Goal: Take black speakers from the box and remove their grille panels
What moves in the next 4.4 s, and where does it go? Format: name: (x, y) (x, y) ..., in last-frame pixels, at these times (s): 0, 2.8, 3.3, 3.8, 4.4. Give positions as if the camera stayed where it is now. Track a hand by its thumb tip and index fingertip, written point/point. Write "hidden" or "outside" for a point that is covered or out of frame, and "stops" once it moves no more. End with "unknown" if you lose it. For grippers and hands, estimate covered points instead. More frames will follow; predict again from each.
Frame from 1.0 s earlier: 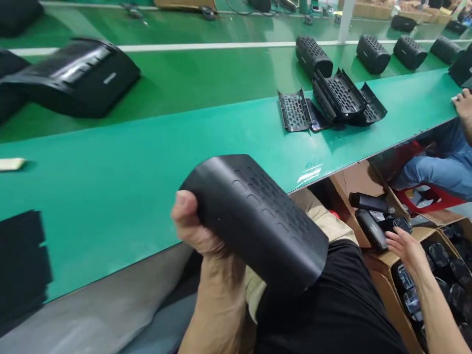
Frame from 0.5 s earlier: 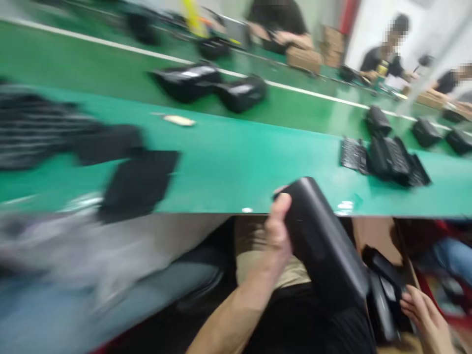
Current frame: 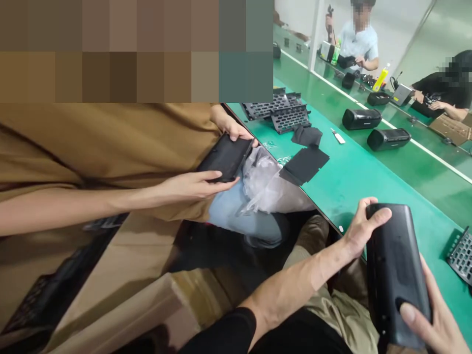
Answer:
black fabric mesh sheet: (305, 164) (305, 164) (305, 164) (331, 150) (427, 202)
left hand: (391, 210)/(379, 202) (378, 217)/(365, 218) (378, 221)/(362, 219) (372, 220)/(360, 220) (425, 203)/(416, 183)

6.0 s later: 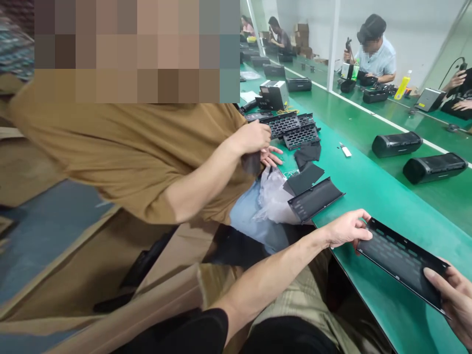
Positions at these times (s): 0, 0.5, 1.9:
long black perforated grille panel: (402, 264) (401, 272) (402, 274)
black fabric mesh sheet: (400, 263) (399, 271) (400, 273)
left hand: (379, 241)/(370, 224) (373, 240)/(366, 230) (367, 242)/(367, 231)
right hand: (421, 270)/(420, 261) (423, 267)/(421, 265) (436, 288)/(442, 285)

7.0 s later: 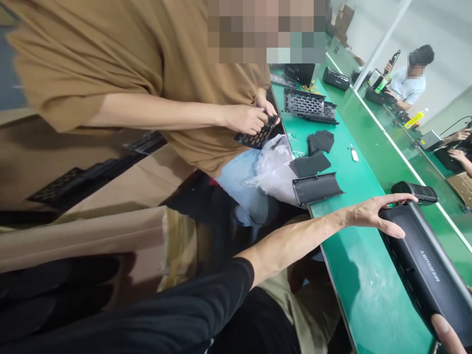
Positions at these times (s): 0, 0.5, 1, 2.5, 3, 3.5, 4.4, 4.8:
black speaker: (429, 275) (452, 252) (415, 271) hidden hidden hidden hidden hidden
curved black grille panel with mesh lining: (317, 188) (317, 188) (317, 188) (317, 188) (317, 188) (319, 202) (335, 244) (334, 244)

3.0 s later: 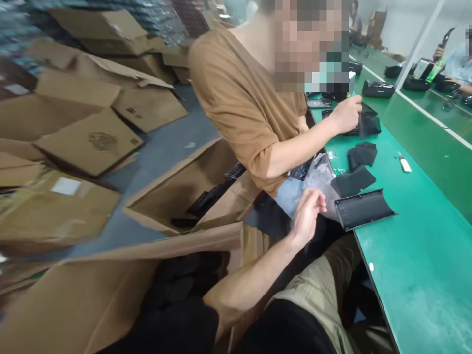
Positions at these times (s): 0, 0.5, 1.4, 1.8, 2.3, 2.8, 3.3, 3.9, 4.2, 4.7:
curved black grille panel with mesh lining: (364, 209) (366, 223) (391, 276) (390, 277) (388, 279) (393, 281) (387, 269) (386, 271) (386, 270) (374, 270)
left hand: (323, 190)/(325, 198) (342, 212)/(345, 219) (374, 292)/(369, 266) (373, 284)/(367, 266) (357, 260)/(367, 260) (377, 238)/(412, 275) (369, 236)/(398, 263) (366, 242)/(395, 265) (368, 239)/(393, 264) (359, 224)/(380, 246)

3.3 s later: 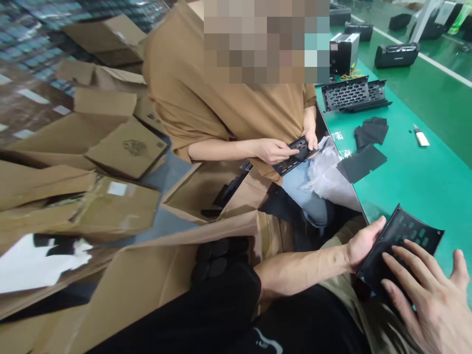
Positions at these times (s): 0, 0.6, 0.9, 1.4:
curved black grille panel with mesh lining: (400, 252) (399, 253) (398, 252) (386, 252)
left hand: (381, 218)/(412, 245) (377, 224)/(409, 247) (379, 221)/(407, 246) (369, 206)/(393, 228)
right hand: (388, 280)/(383, 257) (389, 275)/(382, 255) (388, 273)/(381, 254) (394, 247)/(382, 227)

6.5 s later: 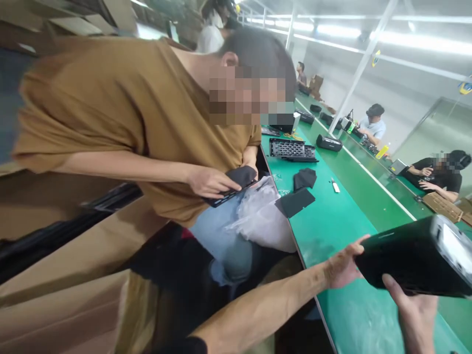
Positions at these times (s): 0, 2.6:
black speaker: (413, 256) (382, 275)

